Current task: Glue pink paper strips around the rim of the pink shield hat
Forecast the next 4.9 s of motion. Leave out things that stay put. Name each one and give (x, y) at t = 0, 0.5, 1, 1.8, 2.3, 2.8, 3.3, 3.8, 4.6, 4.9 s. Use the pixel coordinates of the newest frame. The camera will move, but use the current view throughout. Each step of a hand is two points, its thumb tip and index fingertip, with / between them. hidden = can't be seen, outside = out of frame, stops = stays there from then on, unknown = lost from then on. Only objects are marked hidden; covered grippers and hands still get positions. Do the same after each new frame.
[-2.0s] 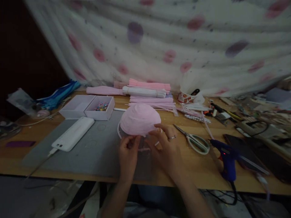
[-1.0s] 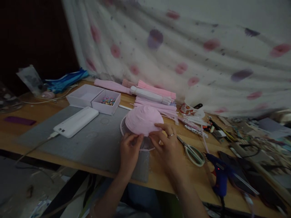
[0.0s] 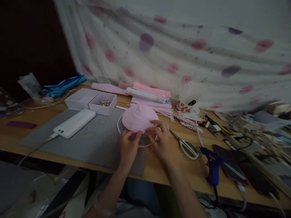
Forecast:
pink dome-shaped hat with ring frame: (140, 119) (139, 120) (142, 118) (140, 119) (141, 119) (149, 114) (149, 114) (148, 115) (148, 119) (146, 120)
left hand: (141, 131)/(140, 136) (139, 132)/(138, 137) (142, 129)/(142, 135) (139, 130)/(141, 133) (139, 131)/(141, 134) (141, 135)/(144, 136) (137, 119)/(130, 118) (141, 119)/(129, 118) (134, 114)/(131, 121) (115, 118)/(119, 120)
right hand: (147, 133)/(146, 132) (146, 133)/(145, 133) (149, 132)/(149, 131) (147, 132)/(146, 132) (147, 132)/(146, 132) (161, 127)/(161, 127) (162, 127)/(162, 127) (161, 128)/(160, 128) (161, 133)/(160, 132) (161, 133)/(160, 132)

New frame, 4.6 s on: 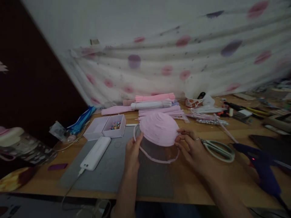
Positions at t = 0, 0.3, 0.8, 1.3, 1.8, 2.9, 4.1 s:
pink dome-shaped hat with ring frame: (158, 131) (157, 132) (155, 138) stops
left hand: (143, 132)/(143, 138) (127, 140)/(131, 141) (122, 151)/(120, 152) (133, 160)/(141, 159) (149, 168)/(158, 177) (154, 167)/(164, 164) (166, 166)/(170, 162)
right hand: (177, 142)/(176, 142) (177, 142)/(176, 142) (173, 146)/(170, 146) (170, 165)/(166, 158) (158, 170)/(152, 172) (174, 168)/(171, 167) (176, 174)/(169, 171)

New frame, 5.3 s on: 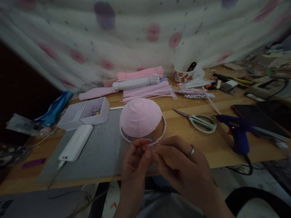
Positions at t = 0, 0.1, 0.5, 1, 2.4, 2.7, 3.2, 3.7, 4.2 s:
pink dome-shaped hat with ring frame: (141, 119) (141, 119) (141, 119) (141, 119) (138, 115) (141, 111) (141, 114) (140, 111) (137, 112)
left hand: (150, 149)/(148, 142) (150, 149)/(148, 142) (128, 142)/(144, 142) (121, 147)/(123, 180) (95, 153)/(121, 137) (84, 159)/(111, 142) unknown
right hand: (157, 154)/(152, 154) (157, 154)/(154, 155) (186, 135)/(183, 147) (178, 126)/(176, 122) (152, 137)/(152, 145) (148, 137)/(149, 143) (152, 145)/(147, 143) (152, 145)/(147, 144) (151, 144)/(149, 154)

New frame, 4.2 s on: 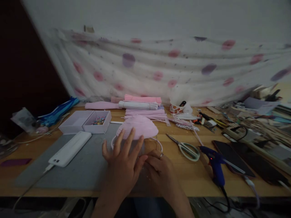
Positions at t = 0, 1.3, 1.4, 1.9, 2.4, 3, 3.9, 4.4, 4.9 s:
pink dome-shaped hat with ring frame: (137, 129) (155, 120) (155, 120) (145, 126) (133, 133) stops
left hand: (141, 152)/(144, 137) (111, 155)/(112, 157) (112, 157)/(111, 161) (100, 140)/(106, 147) (111, 151)/(131, 143) (132, 172)/(140, 150) (130, 168)/(140, 156) (124, 157)/(145, 152) (133, 163)/(150, 157)
right hand: (145, 158)/(141, 168) (163, 133)/(159, 133) (162, 134)/(158, 131) (140, 153)/(128, 145) (140, 154)/(136, 154) (143, 155)/(139, 156) (148, 154)/(144, 160) (151, 154)/(149, 155) (150, 156)/(151, 159)

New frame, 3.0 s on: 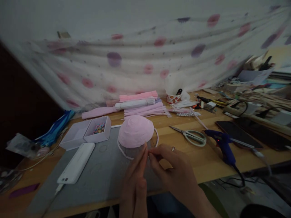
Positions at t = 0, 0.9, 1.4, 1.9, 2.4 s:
left hand: (143, 176)/(146, 150) (140, 171)/(148, 155) (132, 162)/(152, 151) (143, 165)/(158, 154) (143, 167)/(155, 157)
right hand: (151, 155)/(147, 157) (155, 152)/(153, 160) (158, 152)/(157, 153) (158, 155)/(159, 157) (158, 156)/(158, 158)

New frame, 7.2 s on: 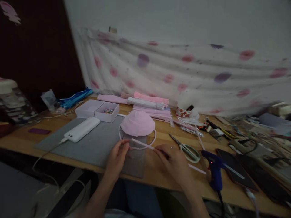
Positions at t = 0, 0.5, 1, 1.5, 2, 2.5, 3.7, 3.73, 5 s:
pink dome-shaped hat with ring frame: (138, 125) (136, 125) (137, 127) (138, 127) (137, 127) (137, 128) (138, 131) (138, 131) (139, 133)
long thin pink strip: (152, 148) (151, 142) (152, 142) (153, 144) (151, 142) (151, 142) (149, 144) (149, 144) (151, 146)
left hand: (131, 142)/(130, 142) (134, 140)/(132, 139) (129, 143)/(125, 138) (132, 145)/(131, 136) (131, 145)/(132, 137) (130, 145)/(131, 136) (132, 144)/(133, 148) (132, 143)/(133, 149) (135, 148)/(134, 146)
right hand: (156, 150)/(153, 153) (153, 143)/(154, 147) (158, 145)/(159, 149) (160, 148)/(162, 153) (157, 144)/(159, 150) (157, 144)/(159, 150) (154, 143)/(155, 148) stops

